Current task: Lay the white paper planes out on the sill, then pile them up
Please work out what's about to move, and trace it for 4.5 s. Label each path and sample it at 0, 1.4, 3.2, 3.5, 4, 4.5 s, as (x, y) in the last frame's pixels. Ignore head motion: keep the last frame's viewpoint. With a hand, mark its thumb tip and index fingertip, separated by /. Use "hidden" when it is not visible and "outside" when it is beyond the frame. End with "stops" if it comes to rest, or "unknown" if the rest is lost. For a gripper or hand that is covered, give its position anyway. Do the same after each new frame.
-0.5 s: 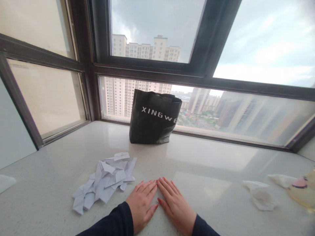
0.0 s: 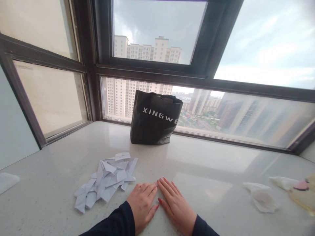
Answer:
white folded paper square: (123, 156) (166, 183) (174, 170) (174, 170) hidden hidden
white folded paper square: (121, 166) (121, 166) (128, 170) (171, 161) (176, 167) (175, 169)
left hand: (158, 208)/(159, 191) (156, 219)/(165, 217) unknown
right hand: (160, 201)/(156, 184) (174, 180)/(170, 179) (135, 165)/(138, 168) (172, 154)/(172, 156) (179, 160)/(178, 162) (182, 161)/(179, 159)

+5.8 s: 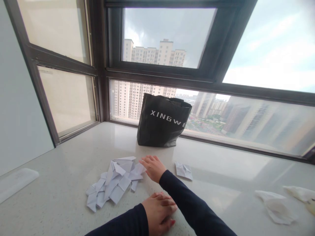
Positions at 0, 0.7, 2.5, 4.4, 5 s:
long white folded paper boat: (138, 172) (170, 175) (189, 190) stops
white paper plane: (125, 162) (125, 162) (125, 159) (200, 211) (200, 211)
long white folded paper boat: (110, 174) (110, 174) (110, 174) (124, 168) (189, 183)
left hand: (174, 226)/(180, 213) (175, 226)/(182, 210) (174, 226)/(174, 219) outside/(185, 224) outside/(189, 213)
right hand: (147, 170)/(139, 163) (176, 179)/(172, 179) (135, 161)/(133, 161) (134, 165)/(132, 171) (199, 185)/(198, 190)

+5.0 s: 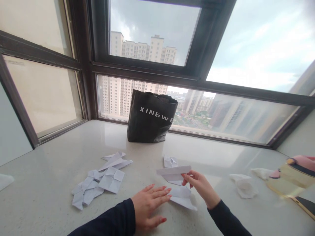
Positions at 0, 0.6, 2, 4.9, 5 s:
white folded paper square: (112, 180) (112, 180) (114, 177) (170, 161) (170, 161)
left hand: (164, 223)/(173, 198) (172, 198)/(170, 180) (122, 182)/(129, 172) unknown
right hand: (182, 174)/(182, 178) (183, 181)/(186, 187) (189, 208)/(170, 193) (192, 172)/(189, 165) (190, 172)/(188, 165)

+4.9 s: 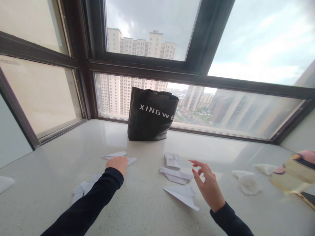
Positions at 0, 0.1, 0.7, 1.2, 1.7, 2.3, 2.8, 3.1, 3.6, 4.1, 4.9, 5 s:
white paper plane: hidden hidden (186, 184) (183, 196) (176, 193) (176, 193) (176, 193) (176, 193) hidden hidden hidden hidden
white paper plane: (108, 157) (108, 157) (108, 157) (108, 157) (108, 157) (112, 159) (132, 149) (184, 170) (185, 195) (185, 198) (183, 194) (183, 194)
long white folded paper boat: (130, 161) (130, 161) (130, 161) (130, 161) (130, 161) (130, 161) (130, 161) (130, 161) (130, 161) (130, 161) (130, 163) (145, 151)
right hand: (194, 170)/(191, 163) (193, 170)/(190, 163) (192, 183)/(189, 175) (191, 191)/(188, 179) (161, 173)/(157, 171) (117, 167)/(122, 163) (140, 149)/(139, 147) (185, 163)/(185, 166) (187, 184)/(188, 189) (190, 185)/(188, 183) (139, 165)/(138, 166) (154, 158)/(149, 157)

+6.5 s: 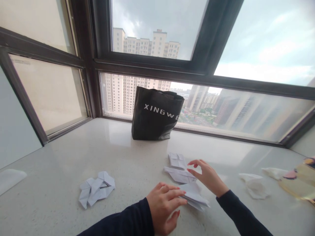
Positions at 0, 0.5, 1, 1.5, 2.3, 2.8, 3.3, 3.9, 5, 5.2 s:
white angular origami piece: (105, 180) (105, 180) (129, 160) (201, 222) (182, 208) stops
white angular origami piece: (100, 194) (100, 194) (100, 194) (100, 194) (100, 194) (100, 194) (100, 194) (110, 160) (199, 212) (199, 214)
right hand: (189, 169)/(188, 166) (110, 188)/(111, 178) (133, 164)/(127, 166) (210, 227)/(196, 209) (204, 203)/(198, 189) (151, 189)/(146, 184) (100, 187)/(101, 175) (120, 164)/(114, 165) (208, 222)/(195, 207) (208, 216)/(201, 206)

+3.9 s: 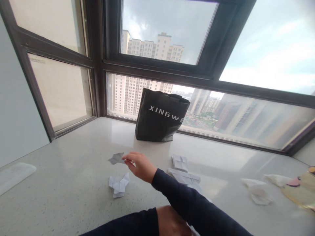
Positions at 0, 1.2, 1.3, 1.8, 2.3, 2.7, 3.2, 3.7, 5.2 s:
white angular origami piece: (117, 159) (203, 214) (203, 216) (203, 218) (203, 216) (204, 215) (204, 212) hidden hidden
white angular origami piece: (119, 186) (119, 186) (119, 186) (119, 186) (119, 186) (119, 186) (189, 184) (194, 216) (192, 206)
right hand: (127, 164)/(121, 164) (212, 225)/(199, 209) (212, 219)/(205, 208) outside (162, 201)/(159, 200) (121, 195)/(124, 182) (191, 185)/(191, 182) (203, 219)/(198, 216) unknown

